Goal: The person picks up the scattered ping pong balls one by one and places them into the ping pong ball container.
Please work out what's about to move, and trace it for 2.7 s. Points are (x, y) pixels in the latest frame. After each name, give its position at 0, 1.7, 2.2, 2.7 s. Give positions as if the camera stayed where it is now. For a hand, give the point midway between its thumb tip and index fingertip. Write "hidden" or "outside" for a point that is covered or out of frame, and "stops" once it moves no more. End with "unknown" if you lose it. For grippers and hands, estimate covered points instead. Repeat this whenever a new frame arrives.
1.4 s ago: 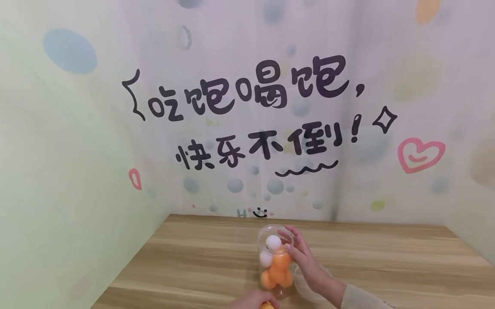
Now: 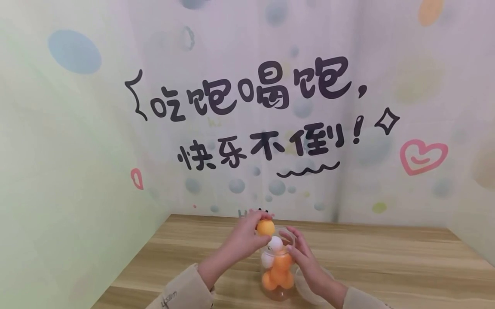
orange ping pong ball: (265, 228) (285, 242) stops

